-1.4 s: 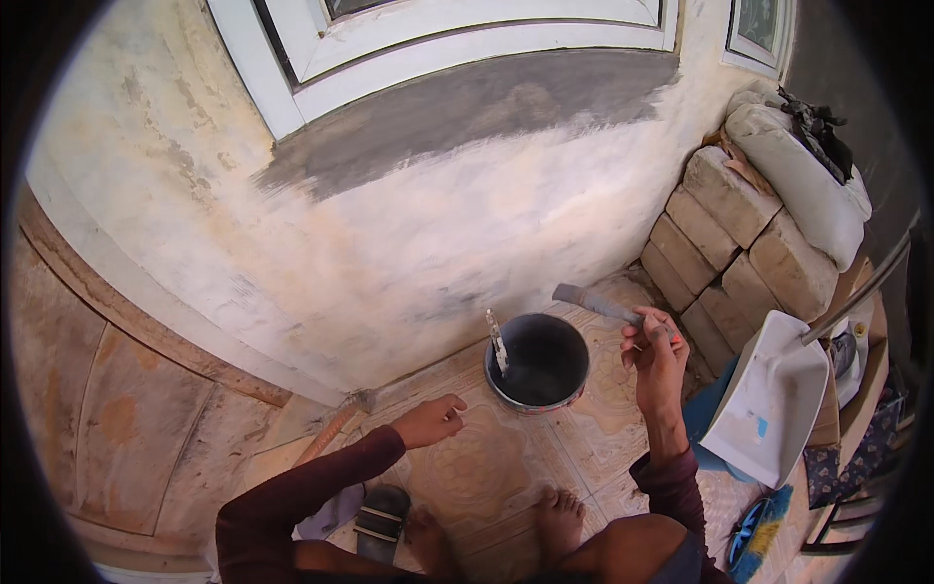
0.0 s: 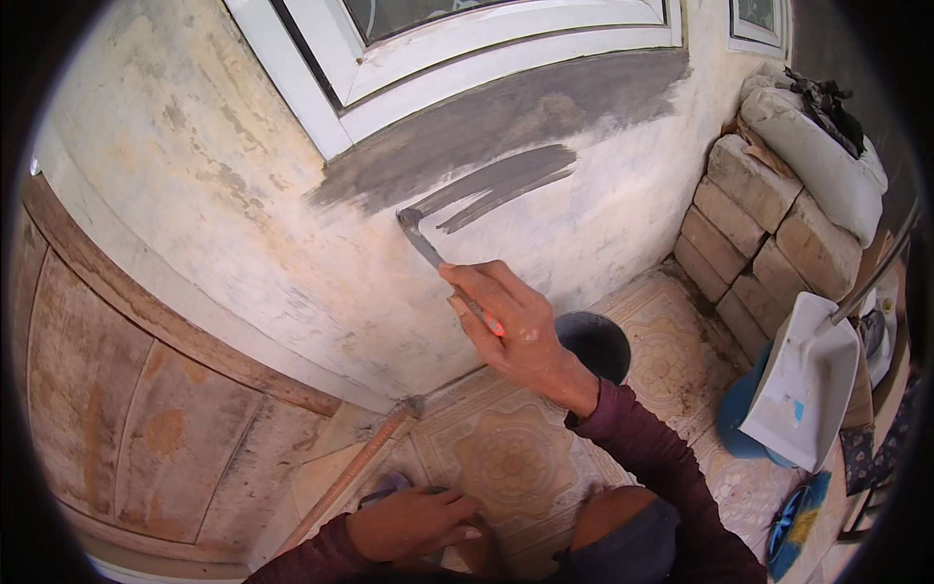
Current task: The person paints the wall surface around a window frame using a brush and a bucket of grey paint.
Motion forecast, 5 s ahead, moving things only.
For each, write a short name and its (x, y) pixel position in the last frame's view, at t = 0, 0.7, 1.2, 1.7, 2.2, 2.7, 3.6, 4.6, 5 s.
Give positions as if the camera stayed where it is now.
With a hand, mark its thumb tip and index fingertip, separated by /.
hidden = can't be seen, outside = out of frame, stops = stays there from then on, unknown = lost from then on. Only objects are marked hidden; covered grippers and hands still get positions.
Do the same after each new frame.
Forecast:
paintbrush with grey-stained, orange-tipped handle: (445, 272) (500, 217) (428, 262) (418, 307) (437, 295) (435, 293) (609, 168) (638, 142) (511, 222)
left hand: (475, 541)/(480, 513) (470, 539)/(469, 513) (464, 533)/(468, 508) (464, 532)/(467, 509) (464, 525)/(470, 503) (465, 524)/(471, 504) (457, 530)/(462, 511) (448, 509)/(451, 495) (456, 504)/(458, 490)
right hand: (462, 299)/(454, 264) (506, 239)/(507, 208) (449, 294)/(440, 257) (435, 337)/(422, 306) (465, 320)/(456, 284) (461, 312)/(450, 278) (600, 194)/(599, 169) (648, 147)/(638, 132) (520, 242)/(515, 207)

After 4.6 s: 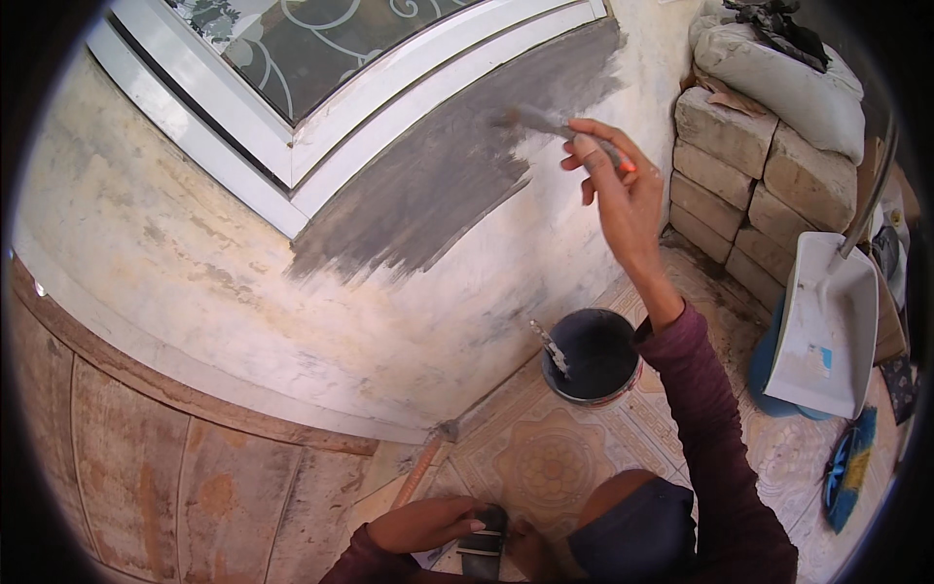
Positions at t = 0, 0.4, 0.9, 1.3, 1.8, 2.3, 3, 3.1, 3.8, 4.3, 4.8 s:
paintbrush with grey-stained, orange-tipped handle: (574, 137) (465, 255) (497, 213) (641, 143) (654, 136) (597, 185) (646, 159) (611, 177) (499, 254) (557, 197) (600, 150)
right hand: (583, 140)/(572, 126) (479, 271)/(465, 240) (506, 236)/(498, 206) (645, 153)/(641, 137) (658, 142)/(649, 130) (617, 196)/(607, 182) (646, 173)/(639, 158) (613, 195)/(614, 176) (513, 258)/(505, 230) (565, 214)/(557, 192) (605, 166)/(599, 145)

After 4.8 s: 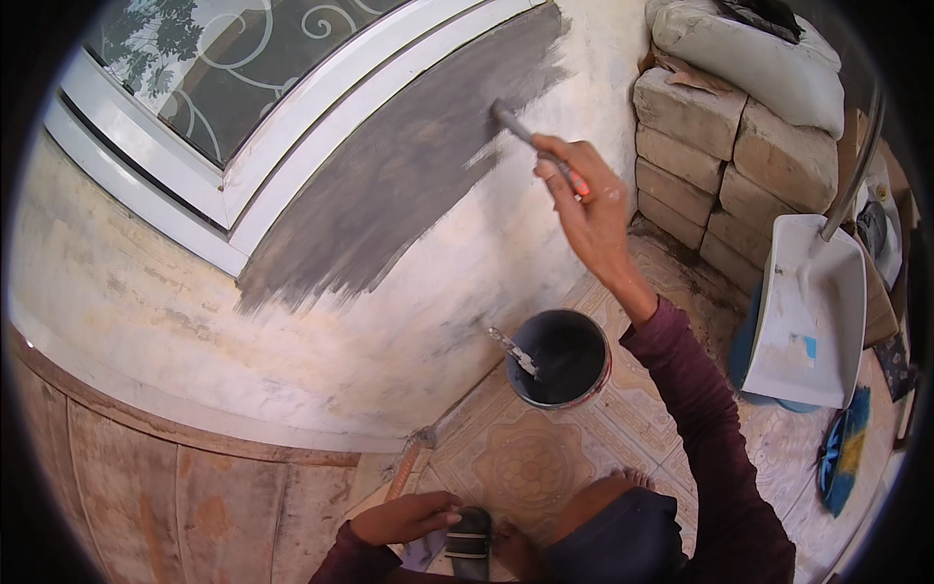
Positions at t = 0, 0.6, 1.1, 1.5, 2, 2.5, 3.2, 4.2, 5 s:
paintbrush with grey-stained, orange-tipped handle: (540, 149) (516, 156) (585, 93) (602, 99) (530, 180) (519, 254) (562, 347) (593, 141) (466, 292)
right hand: (545, 166)/(539, 143) (522, 173)/(515, 147) (587, 105)/(585, 90) (618, 106)/(605, 96) (547, 189)/(535, 177) (534, 258)/(521, 242) (564, 344)/(559, 343) (596, 160)/(592, 143) (480, 310)/(468, 283)

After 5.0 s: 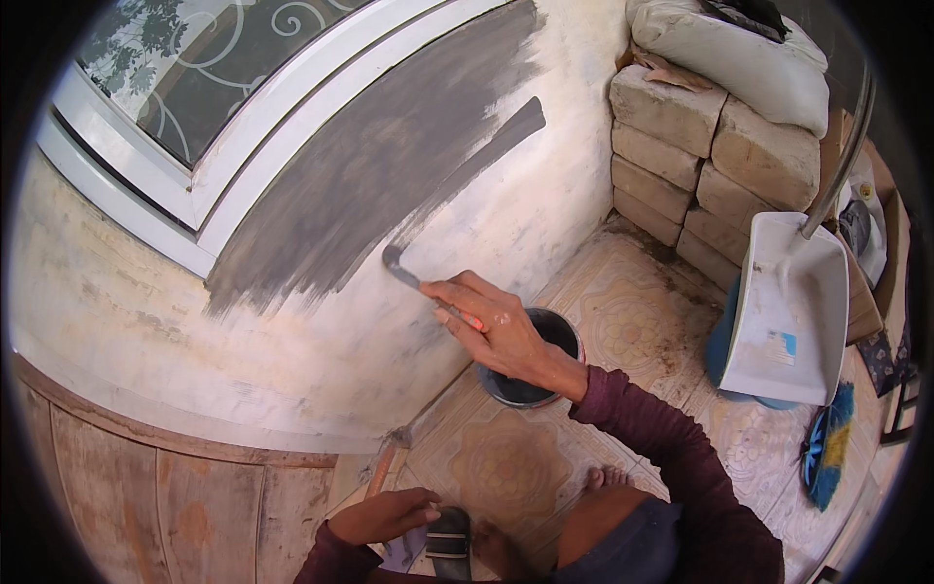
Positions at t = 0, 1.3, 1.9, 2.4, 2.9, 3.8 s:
paintbrush with grey-stained, orange-tipped handle: (432, 292) (462, 238) (474, 234) (548, 167) (623, 105) (501, 191)
right hand: (446, 310)/(433, 283) (472, 263)/(467, 232) (484, 257)/(478, 228) (568, 175)/(555, 163) (631, 109)/(623, 101) (517, 196)/(510, 178)

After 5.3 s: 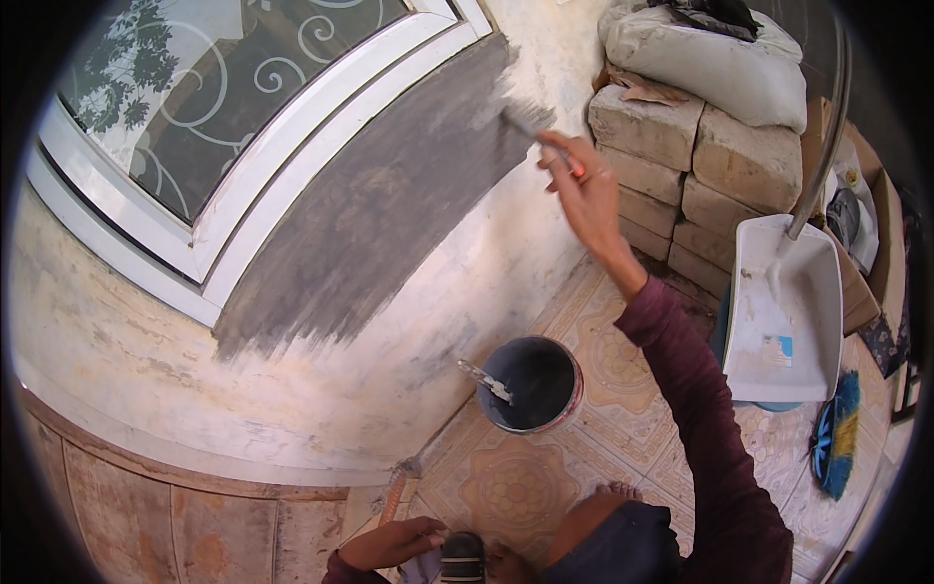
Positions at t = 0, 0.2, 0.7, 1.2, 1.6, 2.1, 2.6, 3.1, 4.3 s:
paintbrush with grey-stained, orange-tipped handle: (543, 142) (449, 277) (460, 282) (553, 194) (594, 145) (585, 160) (569, 127) (571, 89) (516, 125)
right hand: (546, 158)/(541, 141) (472, 274)/(463, 252) (481, 285)/(472, 264) (559, 204)/(553, 193) (608, 150)/(601, 142) (596, 162)/(585, 156) (585, 133)/(571, 127) (580, 98)/(573, 93) (534, 124)/(523, 113)

